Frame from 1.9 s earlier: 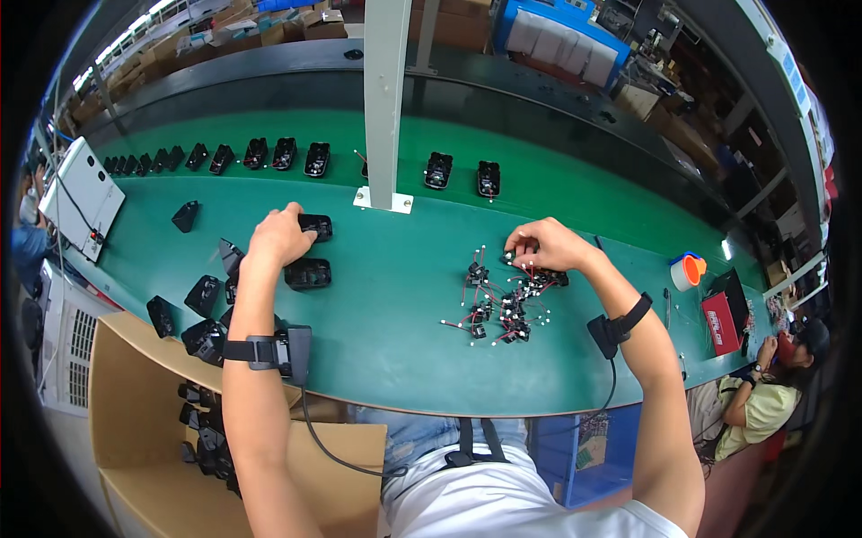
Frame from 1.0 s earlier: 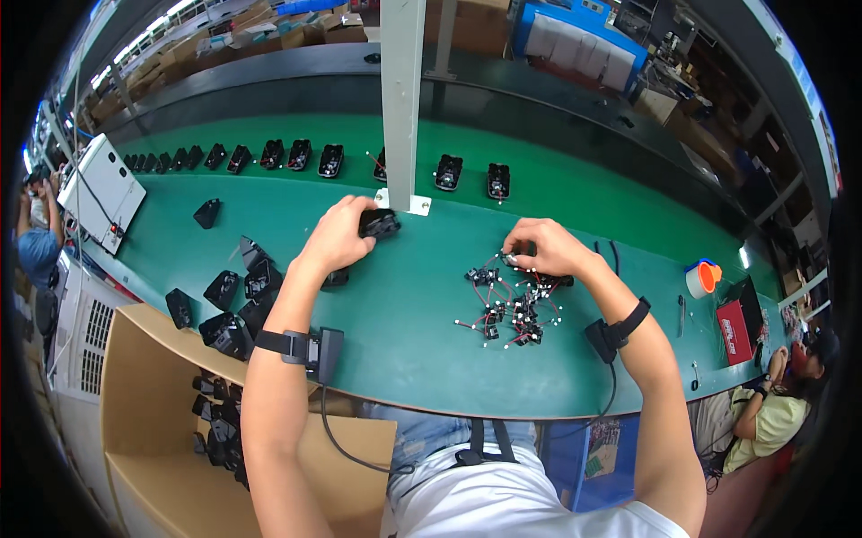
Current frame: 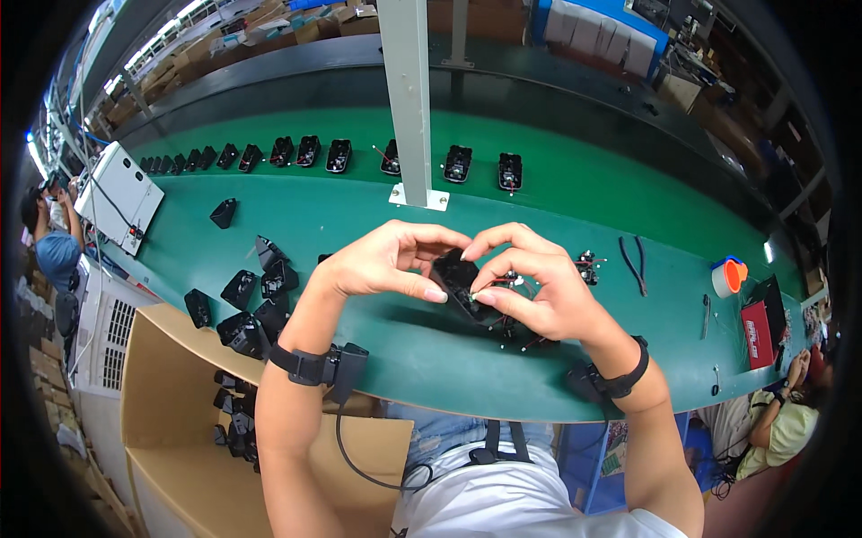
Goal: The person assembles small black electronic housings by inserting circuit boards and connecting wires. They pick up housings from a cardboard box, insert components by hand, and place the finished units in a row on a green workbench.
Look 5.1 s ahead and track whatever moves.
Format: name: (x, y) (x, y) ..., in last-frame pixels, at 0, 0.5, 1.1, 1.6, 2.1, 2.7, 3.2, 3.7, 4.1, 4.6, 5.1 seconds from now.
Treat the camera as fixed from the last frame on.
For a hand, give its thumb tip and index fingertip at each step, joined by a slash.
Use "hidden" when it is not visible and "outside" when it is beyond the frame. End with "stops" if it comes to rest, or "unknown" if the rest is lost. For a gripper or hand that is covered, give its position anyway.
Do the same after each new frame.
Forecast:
black plastic housing: (465, 286) (470, 283) (486, 272) (479, 262) (491, 230) (559, 182) (529, 181) stops
black plastic housing: (325, 260) (325, 260) (325, 260) (325, 260) (325, 260) (319, 275) (350, 270) (381, 266) (405, 262) stops
left hand: (440, 301)/(471, 246) (442, 286)/(470, 236) (463, 268)/(479, 234) (481, 243)/(488, 223) (466, 248)/(441, 221) (386, 290)/(369, 258) (396, 275)/(402, 257) (467, 277)/(464, 237) (510, 273)/(497, 257) (509, 270)/(500, 257) (483, 258)/(491, 275)
right hand: (482, 301)/(482, 289) (493, 298)/(496, 286) (500, 293)/(505, 283) (509, 298)/(499, 268) (520, 260)/(517, 235) (570, 200)/(568, 185) (536, 302)/(532, 272) (551, 258)/(553, 250) (531, 246)/(535, 232) (524, 244)/(528, 244) (507, 264)/(507, 250)

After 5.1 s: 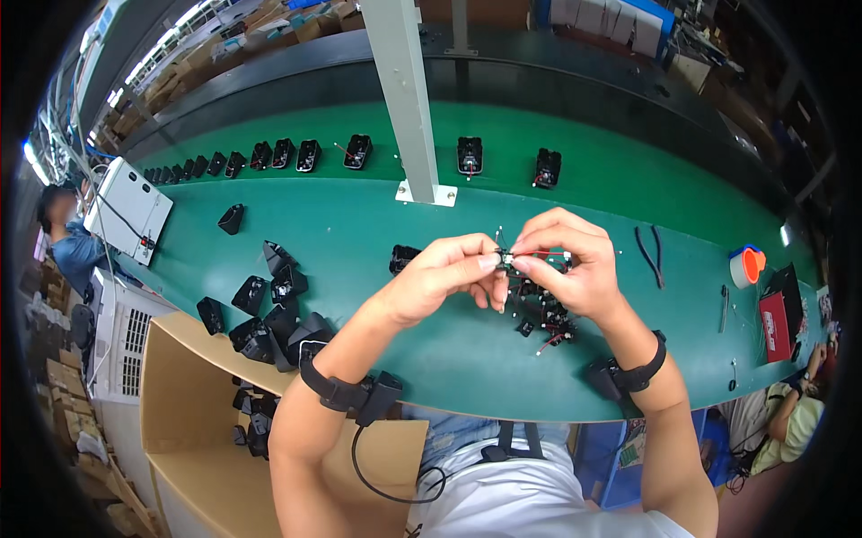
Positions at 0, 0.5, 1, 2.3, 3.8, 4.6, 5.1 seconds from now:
black plastic housing: (405, 260) (405, 260) (469, 278) (465, 295) (467, 264) (549, 177) (522, 174)
black plastic housing: (276, 257) (276, 257) (276, 257) (276, 257) (276, 257) (346, 259) (402, 260)
small wired circuit board: (505, 258) (502, 267) (495, 293) hidden (505, 277) hidden hidden
left hand: (492, 258)/(501, 275) (453, 255)/(435, 233) (457, 306)/(481, 251) (492, 298)/(514, 239) (491, 244)/(498, 203) (318, 243)/(284, 220) (408, 277)/(409, 247)
right hand: (517, 264)/(517, 249) (518, 273)/(521, 263) (508, 298)/(511, 285) (514, 296)/(518, 285) (500, 305)/(502, 264) (547, 199)/(554, 181) (495, 255)/(522, 243)

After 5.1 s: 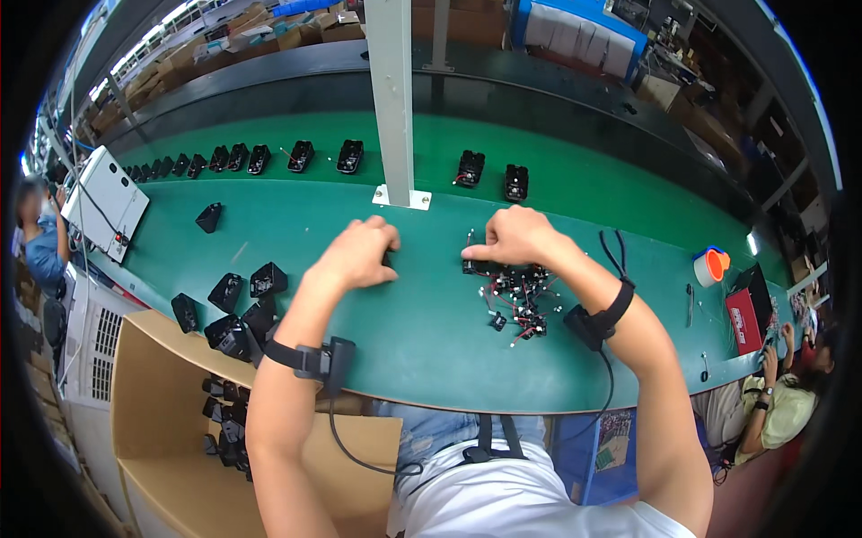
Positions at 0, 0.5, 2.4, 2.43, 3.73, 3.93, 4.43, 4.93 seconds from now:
black plastic housing: (387, 257) (422, 261) (526, 200) (523, 199) (537, 189) (533, 190) (544, 184) (529, 173)
black plastic housing: (209, 217) (209, 217) (209, 217) (209, 217) (254, 223) (260, 213) (357, 207) (446, 245)
small wired circuit board: (471, 265) (489, 239) (488, 266) (488, 265) hidden hidden hidden hidden
left hand: (388, 277)/(390, 248) (415, 281)/(428, 255) (464, 258)/(472, 227) (467, 256)/(473, 227) (248, 210)/(241, 202) (262, 242)/(255, 212) (350, 232)/(348, 206) (442, 260)/(430, 221)
right hand: (473, 256)/(497, 246) (483, 253)/(478, 239) (496, 294)/(487, 264) (493, 293)/(486, 263) (526, 214)/(530, 200) (530, 213)/(533, 194) (541, 201)/(540, 192) (476, 265)/(478, 254)

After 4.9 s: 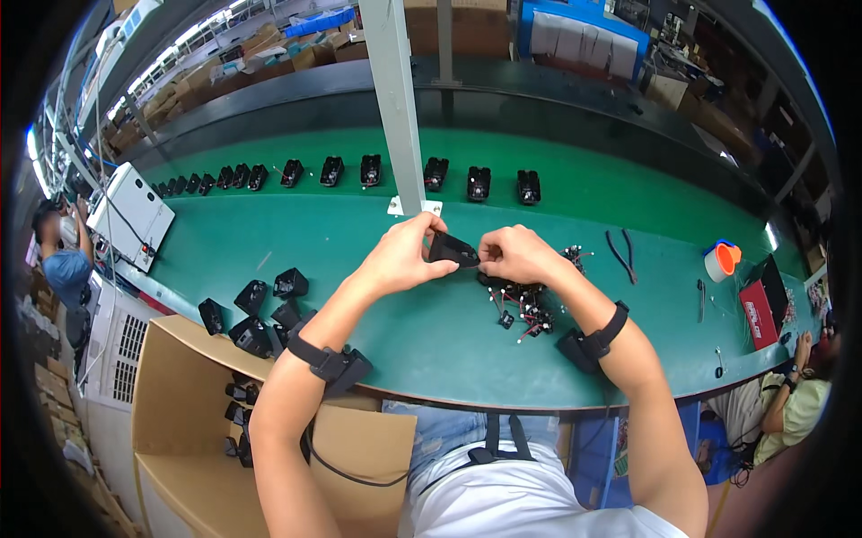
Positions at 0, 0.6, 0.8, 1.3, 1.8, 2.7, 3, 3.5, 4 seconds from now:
black plastic housing: (453, 252) (470, 246) (480, 251) (469, 249) (476, 256) (525, 185) (558, 193) (536, 191) (536, 191)
black plastic housing: (290, 284) (290, 284) (290, 284) (290, 284) (290, 284) hidden hidden (297, 287) (478, 235)
small wired circuit board: (485, 274) (507, 228) (500, 259) (480, 261) (477, 274) hidden hidden hidden hidden
small wired circuit board: hidden hidden hidden hidden hidden (492, 254) (492, 254) (481, 258) (498, 227)
left hand: (451, 266)/(440, 230) (461, 270)/(459, 229) (462, 272)/(473, 231) (450, 265)/(467, 232) (445, 272)/(470, 241) (356, 264)/(332, 237) (320, 304)/(313, 269) (307, 302)/(286, 278) (473, 271)/(479, 206)
right hand: (485, 271)/(487, 261) (520, 242)/(511, 229) (512, 262)/(501, 252) (495, 267)/(493, 255) (497, 296)/(486, 274) (528, 212)/(527, 196) (558, 215)/(555, 200) (501, 264)/(477, 257) (502, 233)/(501, 226)

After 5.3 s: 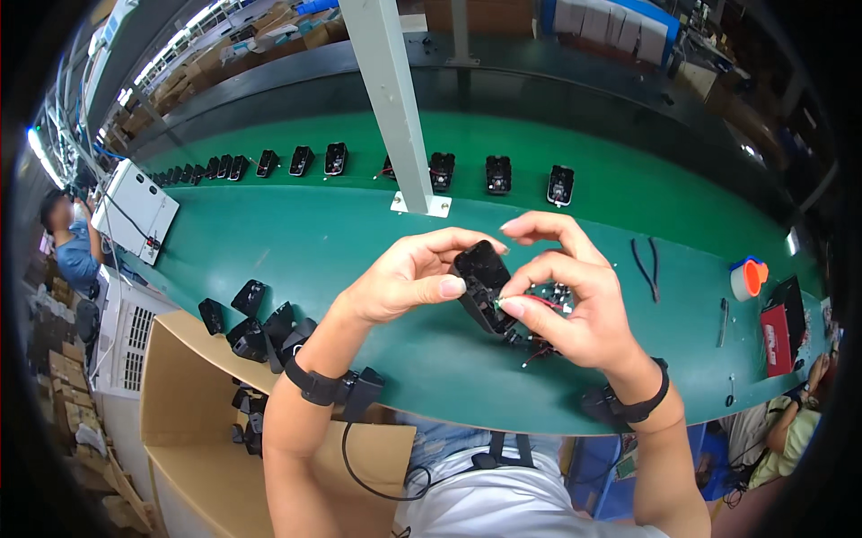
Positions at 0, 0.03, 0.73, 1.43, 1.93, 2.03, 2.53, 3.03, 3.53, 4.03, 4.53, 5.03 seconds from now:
black plastic housing: (486, 286) (487, 289) (492, 288) (489, 272) (560, 186) (582, 186) (571, 205) (571, 186) stops
black plastic housing: (309, 366) (309, 366) (309, 366) (309, 366) (309, 366) (309, 366) (316, 353) (427, 319) (481, 294) (475, 279) (475, 297) (476, 313)
black plastic housing: hidden hidden hidden hidden hidden hidden hidden (389, 341) (430, 343) (430, 343) (430, 343) hidden
black plastic housing: hidden hidden hidden hidden hidden hidden (274, 310) (389, 267) (438, 253) stops
black plastic housing: hidden hidden hidden hidden hidden hidden (308, 321) (419, 276) hidden hidden hidden hidden
small wired circuit board: hidden hidden hidden hidden hidden hidden hidden hidden (546, 263) (516, 270) (513, 267) (501, 288)
left hand: (460, 287)/(494, 244) (462, 289)/(495, 244) (468, 278)/(495, 244) (476, 237)/(478, 232) (431, 303)/(414, 267) (354, 344)/(341, 286) (324, 370)/(306, 305) (413, 331)/(435, 279) (459, 311)/(487, 263) (472, 314)/(482, 257) (491, 318)/(488, 266) (494, 307)/(495, 303)
right hand: (511, 307)/(514, 290) (509, 307)/(510, 290) (514, 308)/(527, 301) (515, 320)/(501, 286) (560, 217)/(559, 198) (580, 208)/(581, 194) (569, 228)/(566, 197) (542, 288)/(531, 255) (554, 245)/(554, 241) (527, 268)/(526, 258) (521, 270)/(519, 260) (516, 285)/(518, 273)

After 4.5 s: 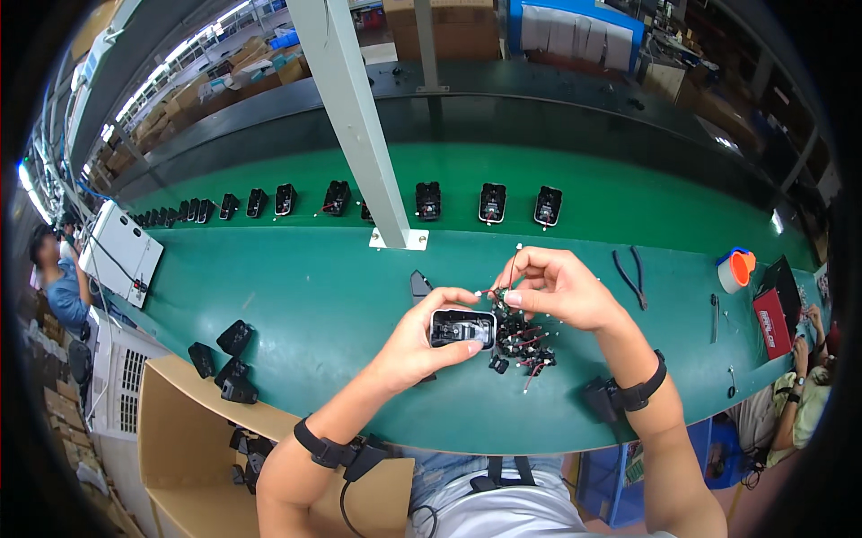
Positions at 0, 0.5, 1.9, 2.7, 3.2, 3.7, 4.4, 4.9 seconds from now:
black plastic housing: (463, 330) (465, 344) (453, 353) (471, 306) (584, 219) (559, 219) stops
black plastic housing: (426, 375) hidden hidden hidden (419, 362) (422, 366) (465, 341) (473, 339)
small wired circuit board: (498, 296) (488, 318) (460, 365) hidden hidden hidden hidden hidden
small wired circuit board: hidden hidden hidden hidden hidden hidden (494, 287) (479, 299)
left hand: (481, 348)/(474, 296) (483, 337)/(484, 332) (445, 292)/(467, 336) (463, 316)/(468, 270) (439, 389)/(407, 317) (415, 378)/(408, 345) (466, 368)/(477, 315) (473, 366)/(483, 307)
right hand: (506, 298)/(504, 288) (502, 313)/(504, 302) (476, 366)/(472, 353) (518, 306)/(487, 312) (581, 237)/(581, 223) (536, 283)/(524, 272) (506, 295)/(495, 273) (499, 314)/(485, 285)

